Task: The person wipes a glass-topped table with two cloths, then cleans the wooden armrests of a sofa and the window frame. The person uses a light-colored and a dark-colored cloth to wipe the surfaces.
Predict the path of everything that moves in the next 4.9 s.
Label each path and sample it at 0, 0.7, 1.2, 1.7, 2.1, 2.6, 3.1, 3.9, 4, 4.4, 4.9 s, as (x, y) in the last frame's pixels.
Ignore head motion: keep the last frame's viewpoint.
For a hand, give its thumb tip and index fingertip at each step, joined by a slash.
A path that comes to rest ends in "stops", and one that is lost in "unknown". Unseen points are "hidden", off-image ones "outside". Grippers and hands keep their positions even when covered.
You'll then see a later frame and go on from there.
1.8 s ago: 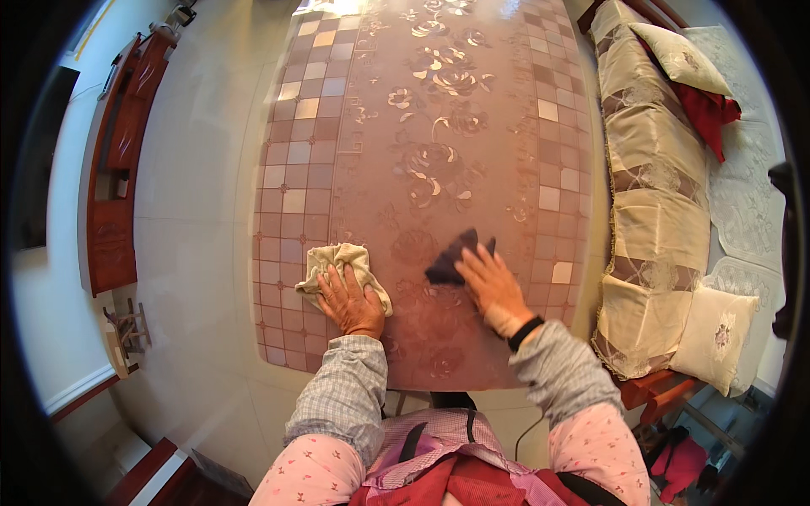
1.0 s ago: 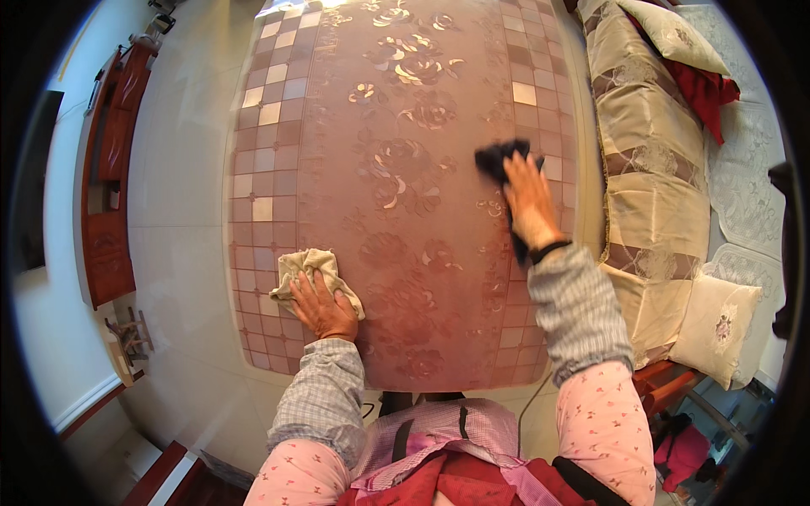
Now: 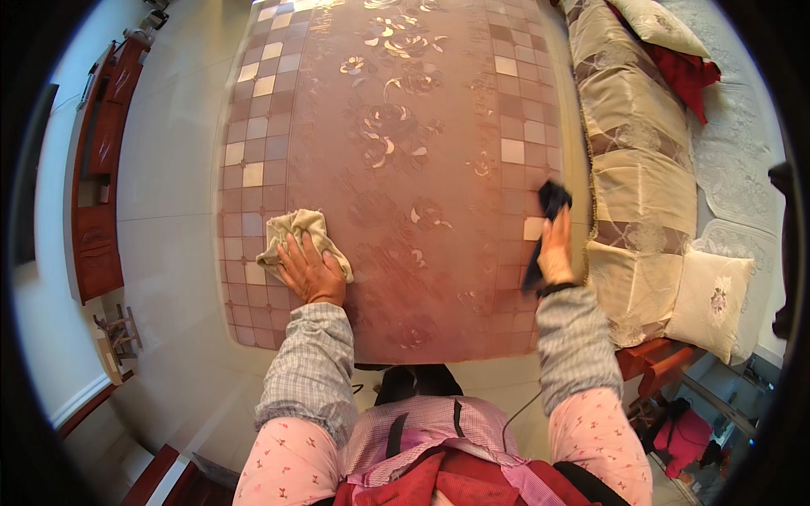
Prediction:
cream cloth: (301, 239) (402, 396) (354, 423) (358, 440) (357, 442) (381, 443) (434, 452) (479, 387) (483, 386) (526, 414) (453, 472)
dark navy cloth: (553, 205) (436, 362) (355, 392) (358, 407) (359, 412) (387, 415) (443, 420) (467, 347) (468, 347) (500, 389) (428, 469)
wooden folding stool with gray woven seat: hidden hidden hidden (427, 405) (433, 403) (456, 404) (531, 369) (607, 240) (607, 226) (654, 146) (758, 197)
left hand: (325, 255)/(303, 233) (401, 391)/(388, 358) (355, 409)/(350, 398) (360, 422)/(355, 411) (360, 427)/(355, 416) (386, 429)/(381, 418) (441, 437)/(433, 424) (476, 366)/(447, 358) (478, 366)/(444, 359) (511, 403)/(481, 397) (437, 473)/(425, 470)
right hand: (544, 224)/(558, 206) (443, 389)/(455, 361) (453, 392)/(456, 381) (425, 422)/(426, 414) (434, 428)/(434, 416) (474, 423)/(479, 408) (549, 382)/(551, 378) (636, 243)/(636, 242) (636, 228)/(636, 230) (683, 129)/(677, 135) unknown

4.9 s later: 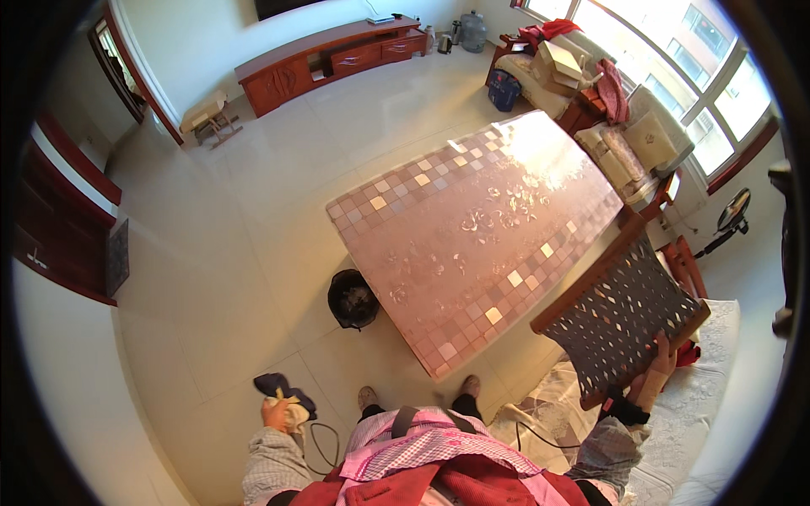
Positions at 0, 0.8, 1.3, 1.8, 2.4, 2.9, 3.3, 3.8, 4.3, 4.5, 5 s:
cream cloth: (291, 414) (248, 456) (172, 338) (195, 225) (245, 119) (278, 115) (343, 94) (407, 91) (486, 93) (497, 97) (486, 119)
dark navy cloth: (283, 391) (234, 445) (164, 316) (153, 307) (254, 106) (288, 109) (357, 95) (418, 92) (497, 105) (527, 136) (538, 158)
wooden folding stool with gray woven seat: (620, 314) (372, 224) (248, 188) (266, 154) (347, 123) (390, 133) (393, 141) (418, 126) hidden hidden hidden
left hand: (286, 398)/(279, 391) (233, 445)/(231, 449) (159, 322)/(156, 324) (164, 295)/(165, 302) (250, 108)/(249, 107) (284, 109)/(283, 109) (352, 93)/(353, 94) (415, 91)/(414, 93) (491, 93)/(495, 101) (503, 94)/(504, 103) (490, 113)/(493, 121)
right hand: (662, 333)/(661, 324) (419, 211)/(427, 205) (270, 168)/(279, 165) (283, 140)/(291, 141) (362, 116)/(369, 122) (399, 131)/(403, 139) (404, 143)/(408, 152) (435, 133)/(440, 137) (501, 104)/(497, 107) (537, 134)/(533, 142) (528, 157)/(538, 159)

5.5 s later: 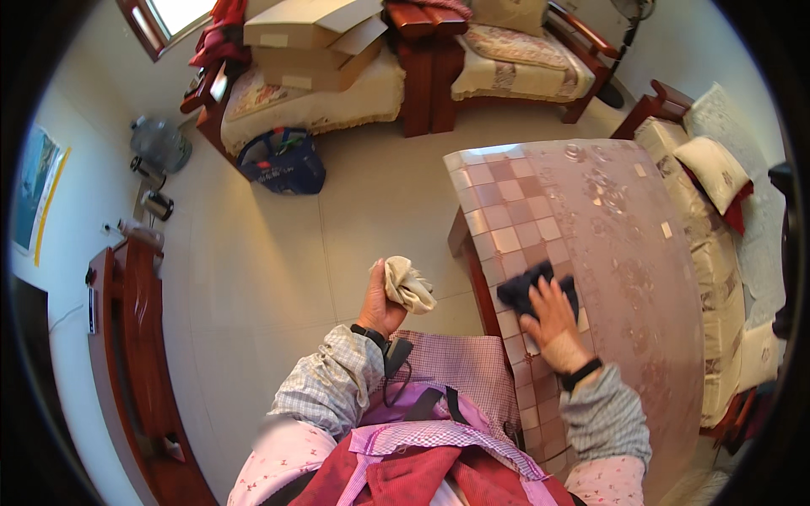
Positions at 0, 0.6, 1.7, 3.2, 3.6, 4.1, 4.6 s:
cream cloth: (408, 285) (555, 285) (514, 192) (558, 370) (538, 273) (509, 217) (510, 207)
dark navy cloth: (535, 291) (552, 396) (546, 405) (600, 413) (627, 332) (623, 305) (596, 239)
left hand: (382, 259)/(401, 259) (541, 323)/(555, 291) (513, 229)/(516, 198) (533, 403)/(556, 374) (534, 304)/(540, 274) (514, 247)/(510, 216) (519, 237)/(514, 207)
right hand: (525, 321)/(534, 290) (537, 419)/(549, 396) (527, 427)/(542, 404) (584, 426)/(598, 413) (617, 341)/(627, 325) (609, 316)/(624, 300) (596, 251)/(591, 231)

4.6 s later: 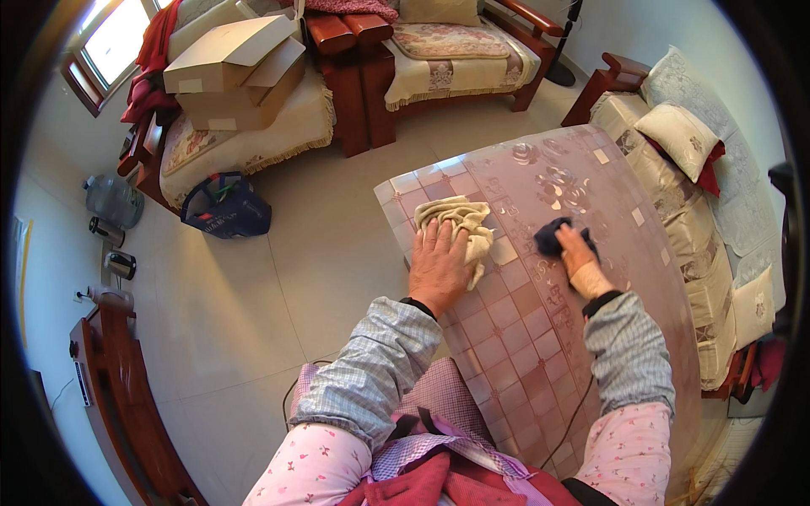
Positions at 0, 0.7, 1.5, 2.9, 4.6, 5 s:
cream cloth: (457, 230) (457, 231) (498, 354) (354, 380) (477, 258) (476, 255)
dark navy cloth: (561, 240) (477, 178) (536, 425) (562, 428) (605, 368) (524, 336)
left hand: (471, 262)/(461, 229) (470, 266)/(463, 232) (500, 380)/(500, 363) (343, 370)/(356, 360) (482, 297)/(476, 266) (480, 288)/(474, 259)
right hand: (562, 253)/(555, 232) (474, 189)/(466, 170) (527, 446)/(531, 426) (546, 444)/(557, 432) (588, 377)/(600, 356) (519, 361)/(523, 333)

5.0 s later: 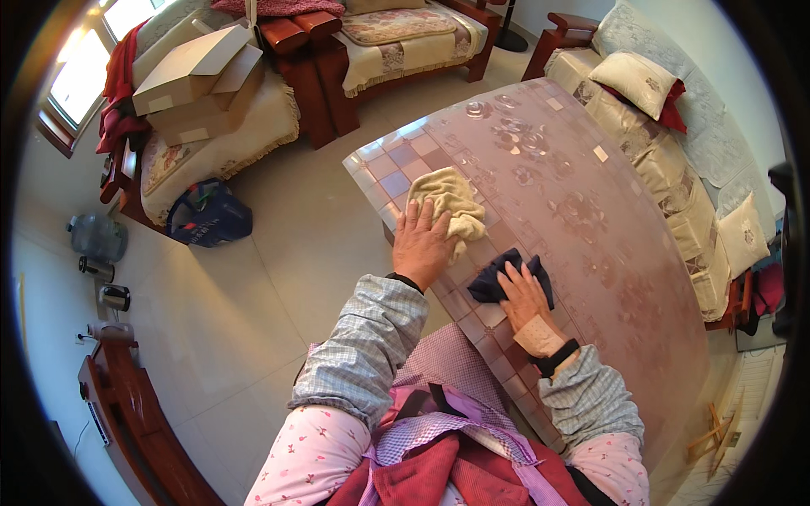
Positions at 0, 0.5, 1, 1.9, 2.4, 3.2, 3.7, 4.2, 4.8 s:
cream cloth: (447, 206) (452, 207) (404, 169) (220, 448) (144, 225) (214, 33) (204, 22) outside outside
dark navy cloth: (509, 278) (538, 186) (482, 198) (374, 224) (335, 70) (218, 3) (209, 12) (207, 9) (221, 18)
red speckled garment: (281, 5) (281, 5) (281, 5) (281, 5) (281, 5) (281, 5) (281, 5) (271, 14) (276, 26)
left hand: (456, 236)/(445, 211) (456, 237)/(447, 211) (411, 198)/(400, 177) (203, 441)/(210, 447) (136, 225)/(146, 225) (229, 6)/(241, 15) (209, 8)/(217, 13) (209, 2)/(214, 12) (225, 10)/(227, 23)
right hand: (509, 304)/(507, 275) (531, 198)/(534, 179) (484, 220)/(478, 192) (377, 211)/(371, 210) (336, 51)/(329, 62) outside outside (265, 1)/outside outside

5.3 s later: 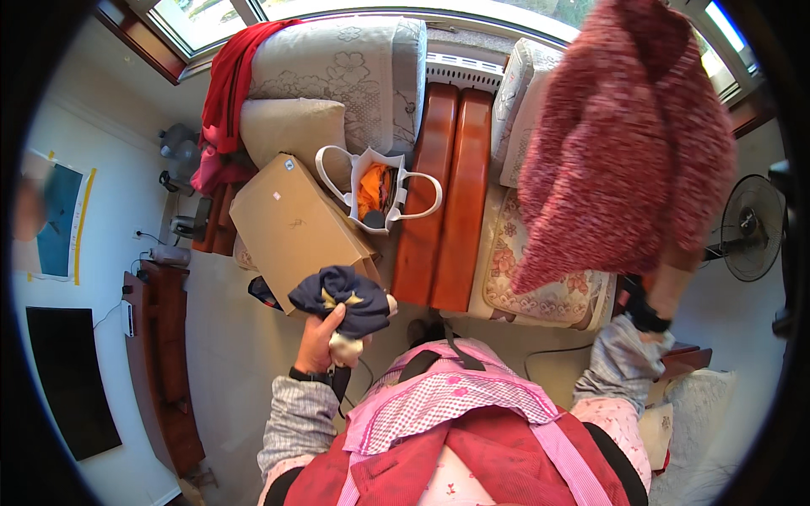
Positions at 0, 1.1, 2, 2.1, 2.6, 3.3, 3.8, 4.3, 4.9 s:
cream cloth: (346, 347) (483, 303) (405, 260) (405, 259) (404, 276) (427, 199) (429, 207) stops
dark navy cloth: (340, 300) (488, 268) (439, 292) (442, 281) (457, 224) (464, 199) (469, 110) (445, 136) (437, 137)
red speckled garment: (626, 152) (597, 243) stops
left hand: (342, 306)/(352, 297) (492, 296)/(481, 278) (423, 283)/(412, 257) (419, 281)/(412, 255) (421, 303)/(414, 279) (445, 225)/(441, 208) stops
right hand: (666, 215)/(686, 205) (493, 261)/(482, 259) (458, 298)/(444, 292) (455, 344)/(442, 341) (465, 244)/(456, 231) (464, 219)/(458, 204) (468, 124)/(468, 111) (461, 138)/(453, 127) (437, 157)/(430, 145)

